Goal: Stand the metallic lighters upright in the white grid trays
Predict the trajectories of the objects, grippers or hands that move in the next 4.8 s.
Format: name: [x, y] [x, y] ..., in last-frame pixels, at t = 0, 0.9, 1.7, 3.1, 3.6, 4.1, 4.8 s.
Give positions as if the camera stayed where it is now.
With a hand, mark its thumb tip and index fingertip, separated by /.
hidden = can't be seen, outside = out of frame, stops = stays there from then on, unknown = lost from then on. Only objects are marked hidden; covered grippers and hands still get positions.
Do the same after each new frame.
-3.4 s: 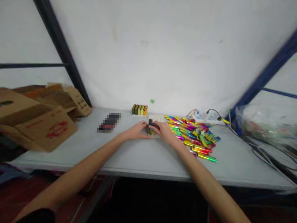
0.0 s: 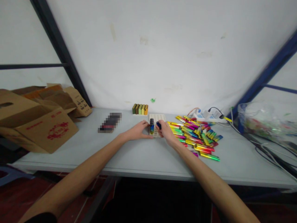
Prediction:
blue and gold metallic lighter: [159, 126] [155, 128] [152, 130] stops
blue and gold metallic lighter: hidden hidden hidden hidden [218, 132] [191, 110] [170, 121]
right hand: [158, 120]/[159, 129] [152, 122]/[155, 126] [151, 128]/[156, 130] [213, 132]/[220, 134] [212, 134]/[217, 137] [184, 113]/[188, 115] [166, 119]/[170, 125]

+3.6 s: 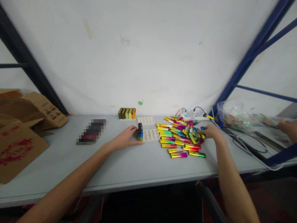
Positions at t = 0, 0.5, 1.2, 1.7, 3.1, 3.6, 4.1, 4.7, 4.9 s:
blue and gold metallic lighter: [203, 130] [177, 112] [159, 124] [151, 127] [144, 130] stops
red and gold metallic lighter: hidden hidden hidden hidden [169, 120] [169, 121] [170, 115] [159, 119] [159, 118]
right hand: [198, 132]/[203, 135] [171, 115]/[175, 117] [155, 123]/[159, 128] [148, 124]/[151, 128] [169, 119]/[168, 119] [171, 121]/[170, 121] [169, 117]/[169, 114] [158, 116]/[160, 121] [158, 116]/[157, 119]

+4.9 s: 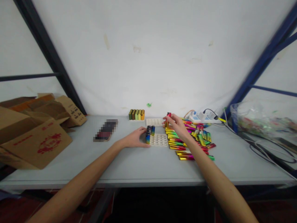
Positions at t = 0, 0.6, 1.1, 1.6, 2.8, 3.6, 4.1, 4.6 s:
red and gold metallic lighter: [168, 120] [170, 123] [165, 124] [156, 131] [153, 132] stops
magenta and gold metallic lighter: hidden hidden hidden hidden [186, 127] [177, 118] [167, 122] [168, 124]
right hand: [167, 117]/[165, 120] [164, 120]/[169, 127] [161, 121]/[162, 126] [155, 129]/[159, 133] [188, 131]/[187, 131] [177, 120]/[177, 119] [167, 119]/[164, 118] [162, 120]/[164, 127]

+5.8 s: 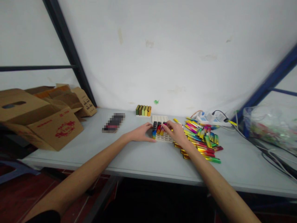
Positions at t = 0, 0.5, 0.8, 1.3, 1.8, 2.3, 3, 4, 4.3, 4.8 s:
silver and gold metallic lighter: hidden hidden hidden [179, 122] [180, 119] [180, 119] [171, 122] [159, 132] stops
right hand: [161, 125]/[165, 130] [157, 132]/[162, 134] [176, 122]/[176, 125] [178, 124]/[179, 124] [180, 115]/[180, 116] [176, 115]/[179, 125] [168, 119]/[168, 124] [156, 135]/[162, 138] [177, 124]/[179, 127] [183, 138]/[182, 135]

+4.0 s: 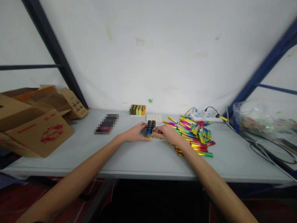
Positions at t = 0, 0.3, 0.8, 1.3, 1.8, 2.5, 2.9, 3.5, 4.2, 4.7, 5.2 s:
green and gold metallic lighter: hidden hidden hidden hidden [175, 128] [176, 119] [171, 123] [169, 122] [165, 122] [158, 131] [155, 133]
right hand: [151, 135]/[157, 137] [171, 122]/[173, 125] [177, 136]/[177, 133] [176, 136]/[175, 133] [174, 132]/[177, 135] [173, 118]/[176, 120] [168, 120]/[169, 123] [162, 119]/[169, 127] [159, 120]/[164, 126] [155, 130]/[163, 135] [151, 134]/[158, 136]

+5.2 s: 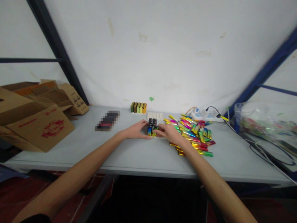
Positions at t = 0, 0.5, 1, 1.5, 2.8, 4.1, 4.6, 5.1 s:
green and gold metallic lighter: hidden hidden [178, 126] [177, 121] [172, 120] [166, 120] [160, 123] [158, 125]
right hand: [152, 132]/[159, 134] [165, 122]/[169, 127] [176, 131]/[176, 130] [175, 123]/[176, 123] [167, 117]/[173, 125] [164, 117]/[163, 122] [158, 122]/[161, 125] [157, 128]/[159, 128]

